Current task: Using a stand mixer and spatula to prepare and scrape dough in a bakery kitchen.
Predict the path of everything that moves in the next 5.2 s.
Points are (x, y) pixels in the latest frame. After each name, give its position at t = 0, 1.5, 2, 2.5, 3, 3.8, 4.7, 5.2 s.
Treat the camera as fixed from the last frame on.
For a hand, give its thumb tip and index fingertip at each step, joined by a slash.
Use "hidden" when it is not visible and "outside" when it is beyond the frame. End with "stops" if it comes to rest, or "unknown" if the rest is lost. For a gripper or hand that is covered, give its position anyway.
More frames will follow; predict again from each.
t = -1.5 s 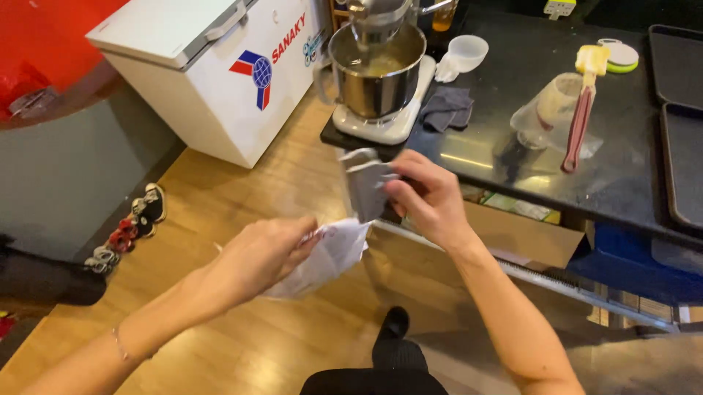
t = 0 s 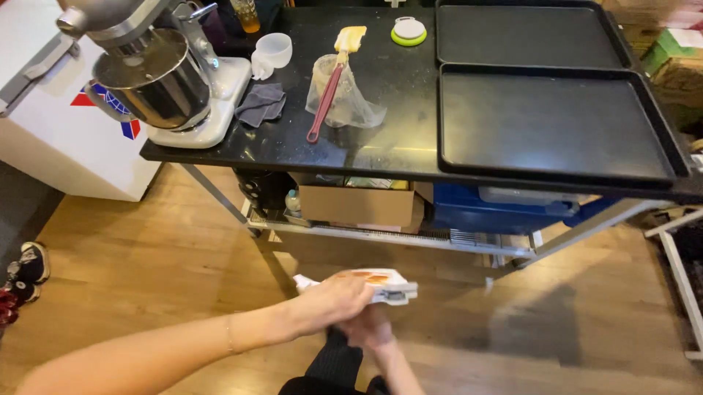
left hand: (354, 306)/(358, 293) (130, 152)/(120, 153) (94, 86)/(128, 99) (97, 85)/(129, 99) (106, 91)/(135, 102) (98, 90)/(126, 102) stops
right hand: (369, 291)/(345, 291) (299, 148)/(297, 165) (227, 49)/(230, 46) (221, 33)/(228, 42) (261, 88)/(259, 96) (255, 137)/(259, 123) (256, 136)/(261, 129) (255, 136)/(260, 130)

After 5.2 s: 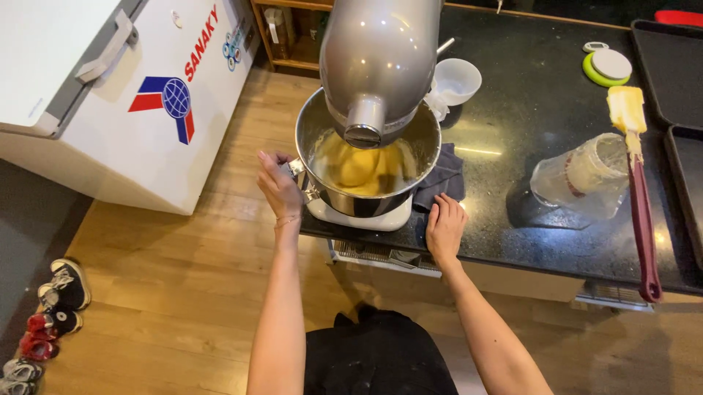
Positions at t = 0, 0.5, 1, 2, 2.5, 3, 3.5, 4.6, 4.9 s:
silver tilt-head stand mixer: (379, 60) (379, 60) (379, 60) (379, 60) (379, 60) (379, 60) (379, 60) (383, 14) (387, 13)
left hand: (263, 153)/(290, 165) (260, 156)/(288, 165) (260, 154)/(291, 165) (260, 153)/(291, 163) (260, 151)/(291, 164) (260, 153)/(290, 164) (255, 159)/(287, 169) (354, 95)/(391, 128) (354, 100)/(391, 131)
right hand: (434, 206)/(437, 197) (435, 204)/(437, 195) (435, 204)/(437, 195) (435, 203)/(436, 196) (437, 201)/(436, 195) (437, 197)/(437, 187) (443, 196)/(442, 185) (400, 105)/(401, 101) (405, 97)/(408, 87)

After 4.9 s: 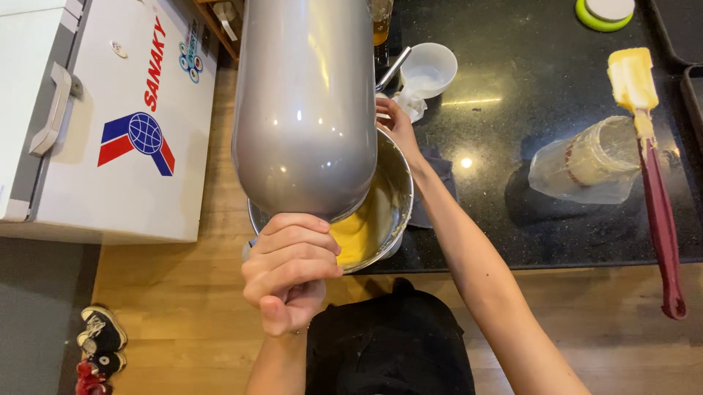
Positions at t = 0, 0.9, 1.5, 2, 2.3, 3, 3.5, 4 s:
left hand: (270, 298)/(334, 267) (264, 304)/(336, 272) (255, 307)/(328, 270) (254, 308)/(328, 269) (253, 311)/(324, 270) (249, 313)/(324, 272) (264, 309)/(332, 271) (263, 323)/(330, 279)

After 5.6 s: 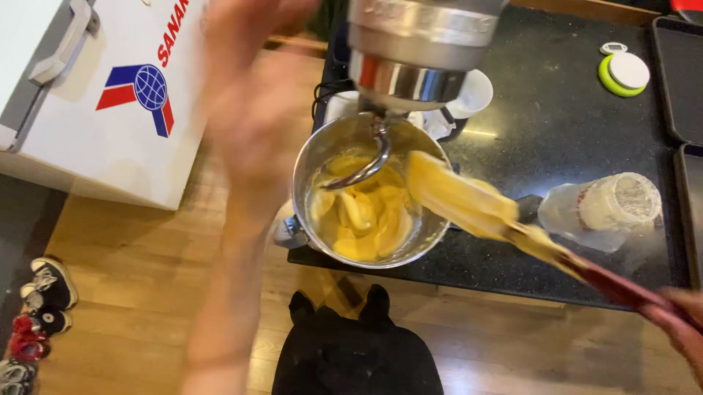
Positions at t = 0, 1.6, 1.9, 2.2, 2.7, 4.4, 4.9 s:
spatula with maroon handle: (560, 259) (506, 245) (431, 288) (381, 286) (320, 245) hidden (448, 148)
left hand: (306, 59)/(316, 60) (296, 237)/(278, 210) (300, 246)/(280, 220) (303, 257)/(282, 232) (307, 251)/(290, 225) (214, 240)/(220, 205) (282, 224)/(283, 209)
right hand: (645, 310)/(652, 318) (533, 238)/(538, 235) (441, 278)/(441, 302) (380, 273)/(362, 287) (339, 256)/(323, 242) unknown

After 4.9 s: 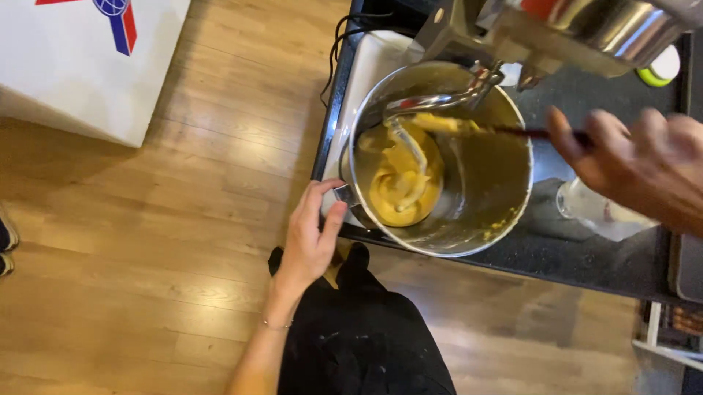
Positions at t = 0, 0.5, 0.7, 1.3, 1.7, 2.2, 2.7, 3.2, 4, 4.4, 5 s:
spatula with maroon handle: (533, 133) (535, 172) (524, 148) (557, 194) (538, 235) (440, 245) (433, 247) (560, 159) (578, 211) (514, 267) (535, 339)
left hand: (341, 203)/(338, 184) (337, 208)/(332, 185) (339, 211)/(333, 186) (338, 212)/(331, 185) (337, 216)/(332, 186) (334, 228)/(331, 204) (347, 217)/(344, 196) (333, 228)/(324, 204) (341, 222)/(336, 198) (343, 219)/(341, 198) (312, 199)/(323, 175)
right hand: (596, 144)/(559, 117) (587, 175)/(568, 141) (584, 158)/(558, 130) (604, 187)/(605, 179) (595, 246)/(596, 246) (443, 249)/(413, 259) (437, 241)/(409, 259) (541, 187)/(517, 195) (611, 238)/(590, 250) (477, 243)/(480, 253) outside/(561, 384)

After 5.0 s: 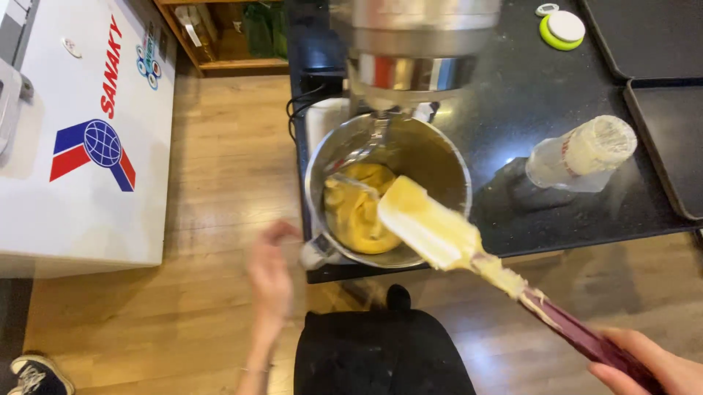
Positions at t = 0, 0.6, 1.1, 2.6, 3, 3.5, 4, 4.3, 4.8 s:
spatula with maroon handle: (533, 302) (523, 194) (641, 145) (610, 161) stops
silver tilt-head stand mixer: (417, 38) (414, 28) (441, 49) (368, 96) (390, 116) (403, 137) stops
left hand: (271, 243)/(280, 221) outside (583, 119)/(514, 120) (452, 278)/(425, 291) (445, 338)/(432, 279) outside/(358, 337) outside/(262, 347) (203, 381)/(247, 329) (223, 317)/(261, 288)
right hand: (582, 367)/(582, 339) (587, 214)/(586, 195) (613, 166)/(635, 162) (428, 52)/(401, 82) (378, 116)/(377, 106) (393, 99)/(384, 108) (407, 130)/(403, 115) (442, 151)/(430, 153) (458, 223)/(453, 219)

